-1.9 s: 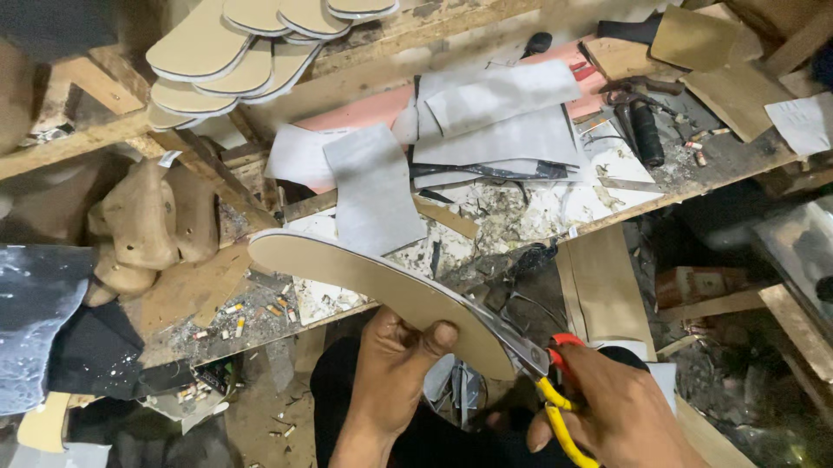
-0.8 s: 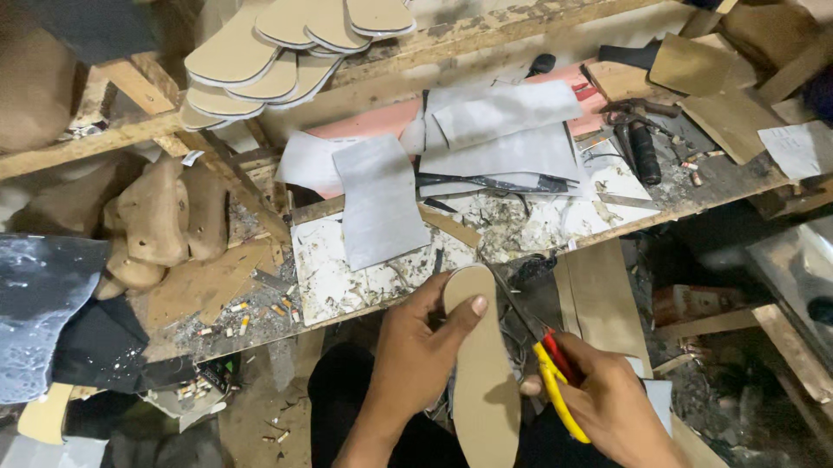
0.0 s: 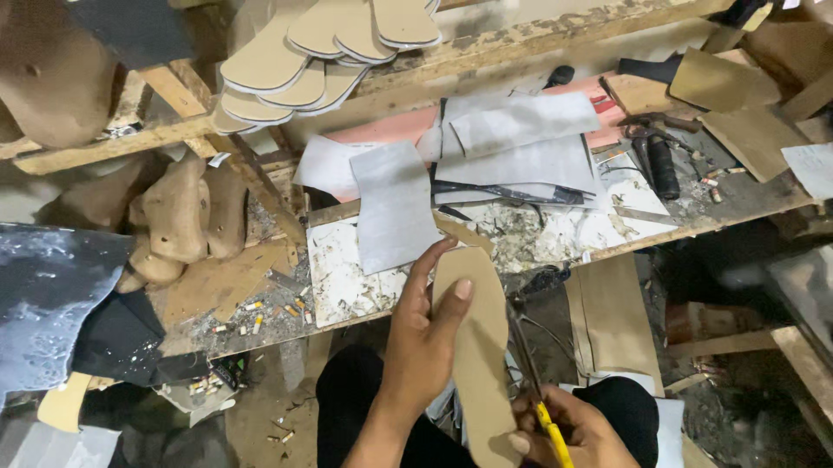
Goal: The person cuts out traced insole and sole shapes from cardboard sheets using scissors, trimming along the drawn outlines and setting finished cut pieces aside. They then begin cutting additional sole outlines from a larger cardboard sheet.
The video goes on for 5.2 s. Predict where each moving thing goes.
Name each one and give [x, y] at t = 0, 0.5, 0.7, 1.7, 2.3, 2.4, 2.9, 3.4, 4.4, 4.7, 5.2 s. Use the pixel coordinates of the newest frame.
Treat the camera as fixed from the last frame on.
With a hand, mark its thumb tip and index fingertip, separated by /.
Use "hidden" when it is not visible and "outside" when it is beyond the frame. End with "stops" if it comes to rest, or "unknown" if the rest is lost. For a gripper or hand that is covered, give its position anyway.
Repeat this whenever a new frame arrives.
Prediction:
scissors with red and yellow handles: [536, 396] [562, 354] [578, 354] [574, 342] [533, 188] [532, 188] [539, 204] [535, 204] [637, 300] [649, 282] [734, 188]
trimmed tan insole: [478, 358] [474, 382] [474, 371] hidden hidden hidden hidden hidden outside stops
bunch of cardboard and fabric offcuts: hidden hidden hidden hidden hidden hidden hidden hidden [561, 266] [590, 256] [696, 176]
left hand: [466, 283]/[458, 246] [494, 320]/[493, 283] [477, 303]/[470, 269] [436, 224]/[433, 186] [468, 349]/[463, 348] [467, 333]/[461, 331] [494, 323]/[487, 316] [519, 340]/[512, 328] [555, 241]/[518, 188] [593, 194]/[544, 156] [636, 240]/[630, 210]
right hand: [514, 432]/[517, 410] [567, 388]/[574, 353] [550, 388]/[556, 367] [564, 380]/[564, 354] [532, 220]/[551, 190] [533, 221]/[552, 190] [544, 239]/[562, 199] [540, 239]/[557, 204] [610, 319]/[623, 298] [605, 305]/[618, 285] [695, 193]/[698, 188]

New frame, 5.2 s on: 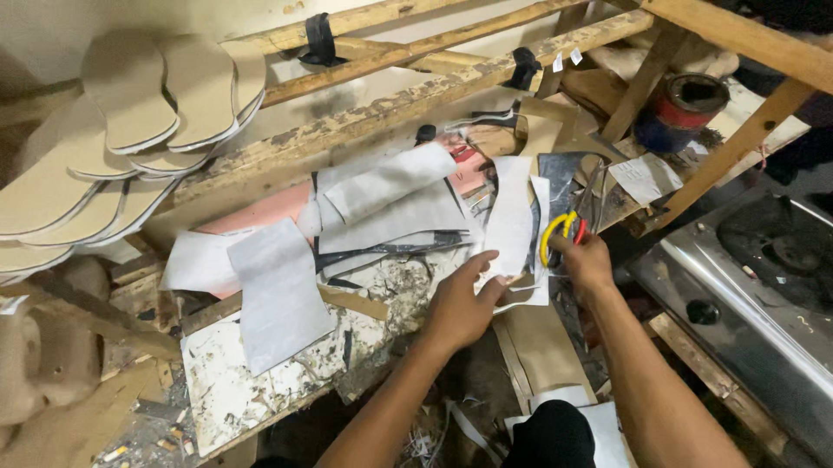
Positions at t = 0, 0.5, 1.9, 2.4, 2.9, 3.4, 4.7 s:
scissors with red and yellow handles: [570, 218] [598, 180] [502, 394] [510, 419] outside stops
bunch of cardboard and fabric offcuts: [536, 214] [514, 221] stops
white-backed cardboard with traced sole outlines: [280, 295] [280, 286] [411, 431] [336, 350] [357, 317] [368, 323] [357, 337]
left hand: [502, 281]/[494, 254] [317, 343]/[288, 310] [324, 380]/[321, 347] [350, 426]/[340, 382] [372, 403]/[373, 368] [381, 417]/[386, 393] [373, 434]/[375, 414]
right hand: [543, 228]/[546, 222] [575, 199]/[609, 195] [510, 435]/[508, 390] [497, 440]/[505, 395] [454, 463]/outside outside outside

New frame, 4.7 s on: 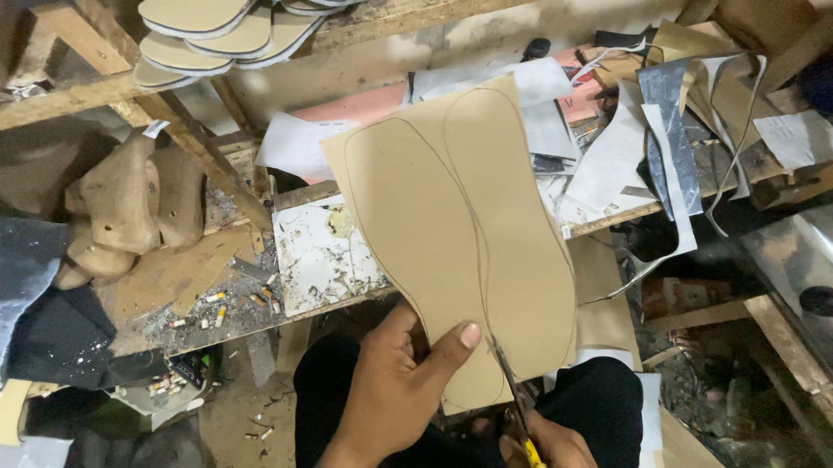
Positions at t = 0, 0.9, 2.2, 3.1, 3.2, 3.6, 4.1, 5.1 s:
scissors with red and yellow handles: [518, 409] [521, 391] [515, 331] [524, 369] [524, 374] [532, 384] [533, 388] [542, 386]
white-backed cardboard with traced sole outlines: [458, 241] [472, 269] [478, 256] [484, 309] [483, 313] [492, 326] [495, 340] [496, 384]
left hand: [472, 333]/[470, 317] [490, 354]/[486, 338] [504, 317]/[501, 307] [486, 335]/[477, 315] [487, 336]/[478, 316] [484, 327]/[467, 298] [486, 328]/[478, 303] [501, 329]/[506, 317]
right hand: [506, 438]/[503, 418] [514, 435]/[504, 386] [506, 384]/[492, 355] [511, 413]/[503, 375] [511, 417]/[508, 385] [513, 426]/[503, 369] [518, 426]/[521, 407] [530, 427]/[526, 401]

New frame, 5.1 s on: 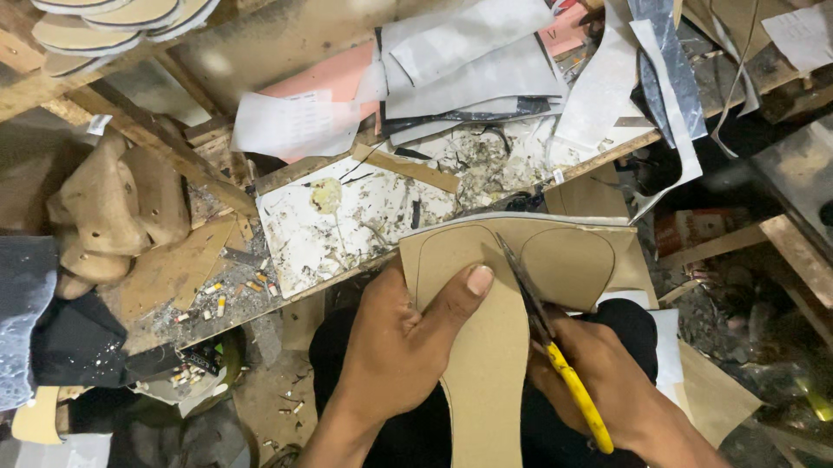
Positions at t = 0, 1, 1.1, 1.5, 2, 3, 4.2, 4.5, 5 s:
scissors with red and yellow handles: [544, 330] [560, 335] [569, 338] [589, 347] [599, 343] [547, 298] [575, 327] [582, 340] [576, 341]
white-backed cardboard with traced sole outlines: [482, 331] [480, 363] [478, 365] [457, 374] [435, 373] [350, 278] [346, 184] [373, 168] [419, 182]
left hand: [480, 275]/[488, 263] [508, 322]/[511, 309] [506, 326]/[509, 313] [497, 336]/[493, 314] [481, 324]/[491, 304] [492, 257]/[492, 243] [501, 270]/[503, 260] [500, 276]/[504, 266] [520, 274]/[509, 250]
right hand: [535, 371]/[529, 347] [538, 373]/[538, 358] [532, 374]/[521, 352] [602, 373]/[589, 344] [607, 367]/[606, 353] [508, 322]/[498, 294] [552, 356]/[544, 332] [567, 373]/[557, 344] [550, 361]/[527, 327]

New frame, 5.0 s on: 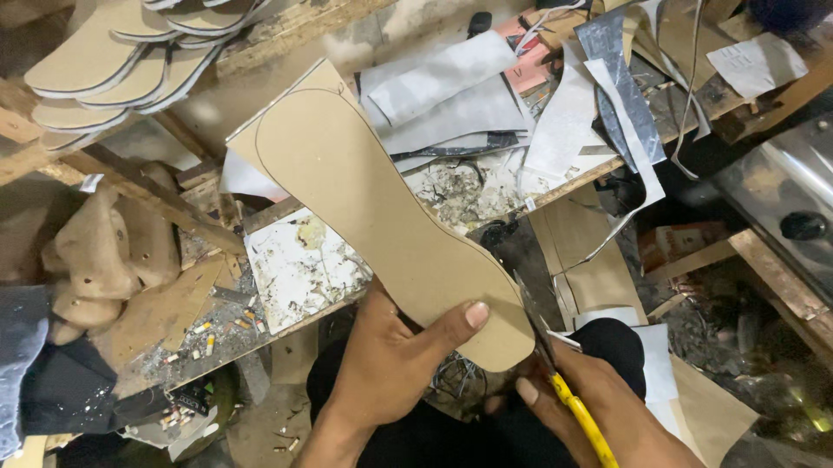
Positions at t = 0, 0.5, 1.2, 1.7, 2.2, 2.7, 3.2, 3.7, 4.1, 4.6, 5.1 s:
scissors with red and yellow handles: [549, 364] [552, 369] [549, 370] [539, 372] [545, 371] [504, 329] [504, 319] [514, 330] [516, 327] [520, 346] [510, 329]
white-backed cardboard with traced sole outlines: [384, 224] [390, 222] [423, 257] [447, 302] [472, 327] [469, 354] [484, 360] [486, 361] [493, 369] [497, 392] [489, 384]
left hand: [479, 305]/[472, 282] [467, 302]/[453, 268] [466, 316]/[454, 278] [453, 303]/[455, 281] [475, 321]/[475, 296] [452, 312]/[451, 299] [461, 318]/[459, 301] [473, 323]/[473, 310] [478, 325]/[482, 315] [467, 320]/[470, 302] [459, 298]/[463, 279]
right hand: [526, 385]/[503, 352] [536, 395]/[527, 370] [538, 396]/[535, 385] [526, 401]/[505, 365] [520, 402]/[504, 331] [517, 407]/[516, 348] [519, 378]/[498, 337] [507, 369]/[491, 343] [512, 381]/[499, 331] [506, 389]/[487, 331] [491, 367]/[479, 319]

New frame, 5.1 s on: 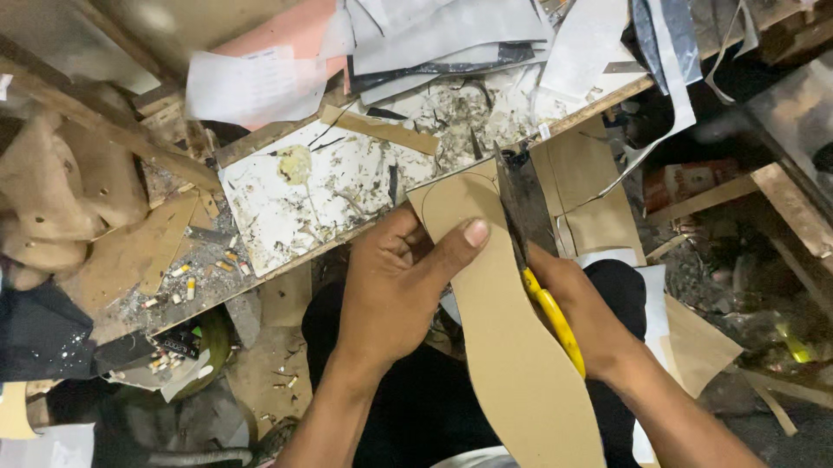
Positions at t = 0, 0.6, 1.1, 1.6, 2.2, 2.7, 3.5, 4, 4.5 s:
scissors with red and yellow handles: [523, 266] [522, 252] [532, 259] [546, 269] [555, 253] [491, 270] [507, 270] [518, 274] [525, 285]
white-backed cardboard with traced sole outlines: [505, 325] [470, 321] [427, 330] [383, 333] [376, 176] [304, 230] [276, 240] [254, 204] [235, 128]
left hand: [472, 229]/[476, 209] [466, 224]/[473, 205] [455, 236]/[463, 221] [444, 246]/[458, 229] [330, 169]/[294, 136] [429, 212]/[412, 203] [446, 218]/[424, 196] [448, 223]/[441, 204] [437, 222]/[428, 192]
right hand: [502, 307]/[488, 256] [498, 280]/[495, 264] [515, 294]/[522, 282] [526, 304]/[544, 301] [528, 284]/[553, 282] [461, 300]/[449, 282] [473, 286]/[467, 274] [480, 292]/[483, 297] [495, 307]/[496, 296]

